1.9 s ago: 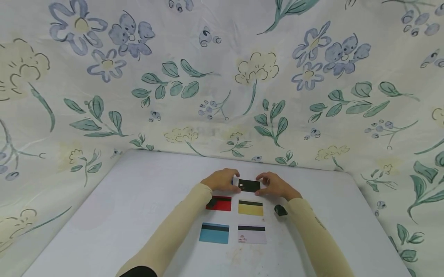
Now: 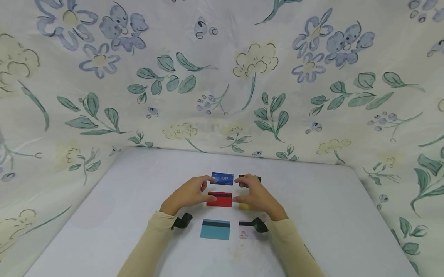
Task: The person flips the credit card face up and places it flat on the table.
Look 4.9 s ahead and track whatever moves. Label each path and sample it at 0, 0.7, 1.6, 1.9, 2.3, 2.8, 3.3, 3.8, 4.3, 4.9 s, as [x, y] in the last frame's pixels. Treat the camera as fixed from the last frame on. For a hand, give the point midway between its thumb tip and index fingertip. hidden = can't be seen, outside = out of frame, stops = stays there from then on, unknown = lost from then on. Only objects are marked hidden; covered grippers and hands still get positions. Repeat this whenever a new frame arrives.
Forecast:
left hand: [205, 190] [201, 197] [200, 198] [200, 197] [200, 197] [199, 197] [200, 198] [203, 196] [209, 194] [215, 196]
right hand: [222, 190] [218, 196] [218, 200] [219, 200] [218, 199] [218, 200] [219, 200] [219, 198] stops

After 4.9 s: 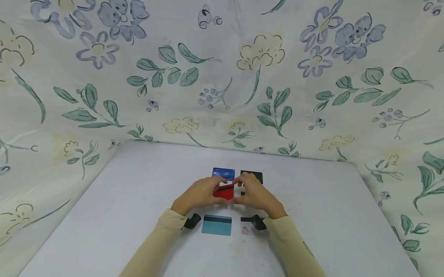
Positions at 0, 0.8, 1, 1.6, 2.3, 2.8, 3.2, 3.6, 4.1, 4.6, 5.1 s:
left hand: [216, 192] [220, 193] [220, 192] [217, 190] [217, 188] [218, 188] [219, 188] [217, 187] [213, 184] [209, 184] [206, 186]
right hand: [221, 192] [219, 192] [220, 192] [220, 194] [216, 196] [214, 196] [213, 198] [214, 197] [215, 195] stops

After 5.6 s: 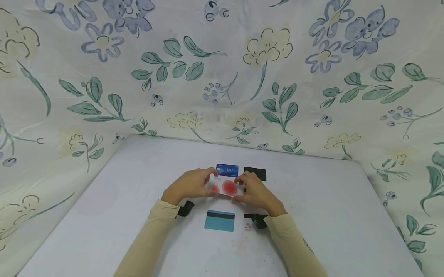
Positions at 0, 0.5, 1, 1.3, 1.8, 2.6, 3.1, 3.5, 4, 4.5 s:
red and white credit card: [225, 186] [225, 186] [224, 188] [225, 188] [224, 189] [224, 189] [224, 189] [224, 190] [224, 191] [227, 195]

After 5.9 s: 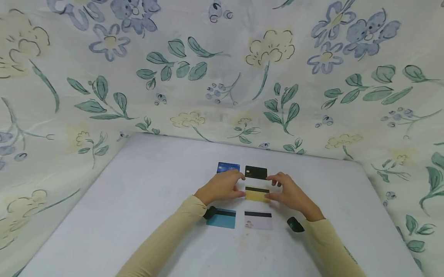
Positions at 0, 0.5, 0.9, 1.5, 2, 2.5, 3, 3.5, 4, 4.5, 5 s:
left hand: [234, 186] [236, 190] [236, 191] [237, 191] [237, 191] [237, 191] [237, 192] [241, 190] [246, 188] [250, 188] [253, 189]

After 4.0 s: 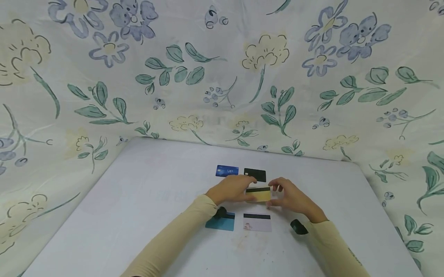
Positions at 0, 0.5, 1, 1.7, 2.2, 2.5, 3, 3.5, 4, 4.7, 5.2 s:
yellow credit card: [258, 195] [259, 193] [261, 193] [262, 192] [262, 190] stops
left hand: [245, 190] [249, 190] [252, 191] [253, 191] [254, 189] [254, 188] [254, 188] [255, 188] [256, 188] [254, 187] [251, 184]

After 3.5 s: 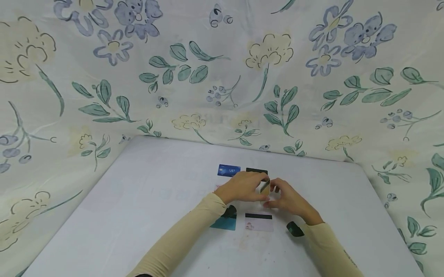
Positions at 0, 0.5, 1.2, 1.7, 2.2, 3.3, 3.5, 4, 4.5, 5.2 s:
yellow credit card: [265, 188] [266, 188] [266, 188] [264, 188] [262, 188] [260, 190] [260, 190] [259, 193] stops
left hand: [257, 188] [258, 188] [256, 187] [253, 184] [247, 183] [241, 186] [241, 186] [239, 189] stops

